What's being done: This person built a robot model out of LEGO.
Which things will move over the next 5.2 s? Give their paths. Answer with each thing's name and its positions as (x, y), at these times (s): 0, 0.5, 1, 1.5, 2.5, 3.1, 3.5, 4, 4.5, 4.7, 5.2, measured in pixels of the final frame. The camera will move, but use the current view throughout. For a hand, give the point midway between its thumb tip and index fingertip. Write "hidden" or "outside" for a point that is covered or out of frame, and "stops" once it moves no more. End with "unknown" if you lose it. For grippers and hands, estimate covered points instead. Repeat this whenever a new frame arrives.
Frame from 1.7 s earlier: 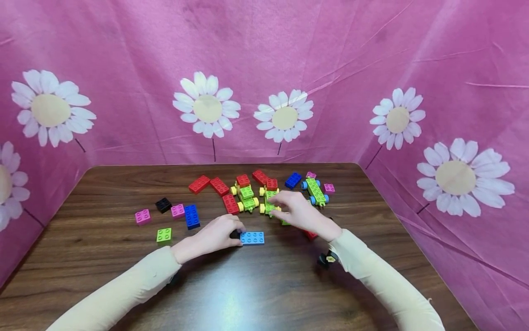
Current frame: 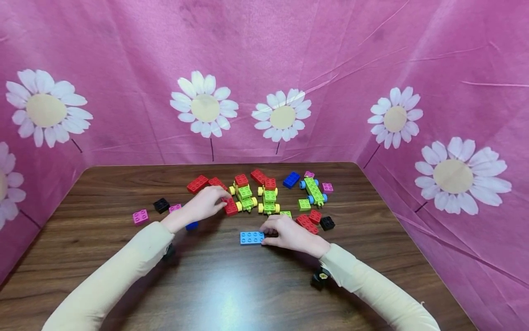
red 2x4 brick: (230, 205) (228, 209) (229, 212) (227, 214) (232, 227) (237, 232) stops
left hand: (233, 204) (231, 208) (233, 214) (232, 218) (239, 231) (248, 236) stops

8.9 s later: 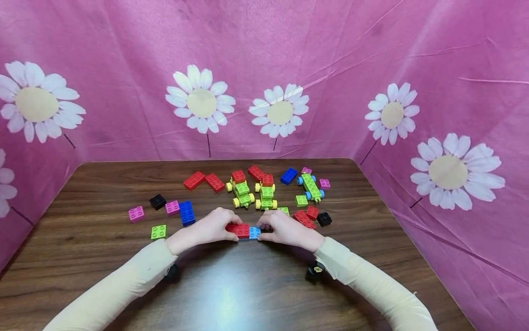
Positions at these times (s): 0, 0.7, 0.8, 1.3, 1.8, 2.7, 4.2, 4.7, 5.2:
red 2x4 brick: (304, 220) (304, 220) (304, 220) hidden hidden (304, 222) (302, 219) (300, 219) (293, 219)
right hand: (261, 236) (264, 234) (265, 232) (270, 225) (280, 220) (299, 218) (303, 222) (302, 222) (294, 222)

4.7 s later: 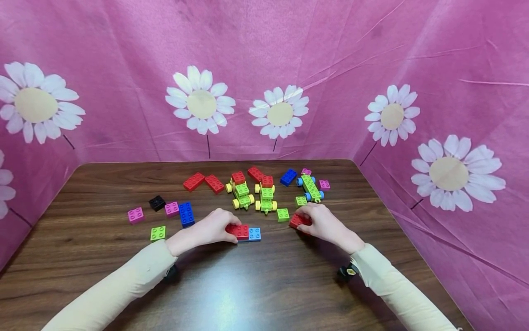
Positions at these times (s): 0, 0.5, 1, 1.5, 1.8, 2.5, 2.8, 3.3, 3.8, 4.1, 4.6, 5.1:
red 2x4 brick: (300, 221) (293, 220) (281, 225) (267, 230) (262, 231) stops
right hand: (302, 223) (294, 223) (281, 227) (265, 232) (261, 234) stops

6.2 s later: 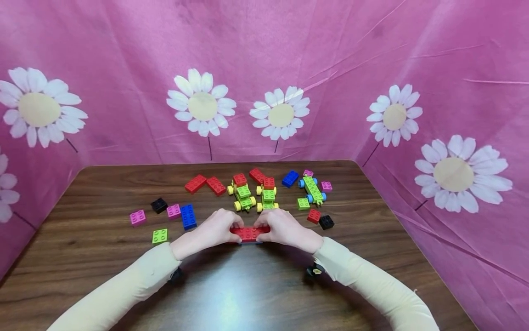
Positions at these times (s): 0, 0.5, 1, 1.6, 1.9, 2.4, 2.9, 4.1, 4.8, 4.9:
green brick car with yellow wheels and red top: (242, 192) (242, 192) (242, 192) (243, 194) (242, 194) (236, 196) (217, 206) (206, 232) stops
left hand: (246, 238) (246, 238) (243, 208) (243, 178) (243, 180) (238, 182) (220, 191) (207, 219) stops

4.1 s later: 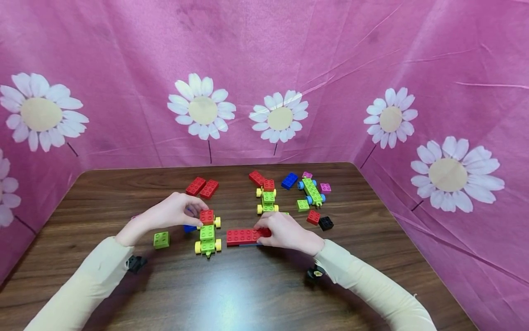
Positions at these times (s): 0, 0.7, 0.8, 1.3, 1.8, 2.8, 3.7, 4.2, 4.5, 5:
light blue 2x4 brick: (250, 244) (251, 244) (252, 244) (254, 237) (255, 226) (241, 223) stops
red 2x4 brick: (238, 237) (239, 237) (240, 237) (242, 229) (244, 217) (227, 214) stops
red 2x4 brick: (260, 235) (262, 236) (262, 236) (265, 228) (268, 218) (254, 213) stops
green brick car with yellow wheels and red top: (207, 234) (207, 234) (208, 234) (210, 235) (215, 235) stops
left hand: (208, 221) (208, 222) (208, 222) (211, 223) (217, 222) (220, 221) (231, 219) stops
right hand: (260, 239) (262, 239) (262, 239) (265, 232) (268, 222) (256, 217) (248, 217) (247, 216) (249, 213) (274, 183)

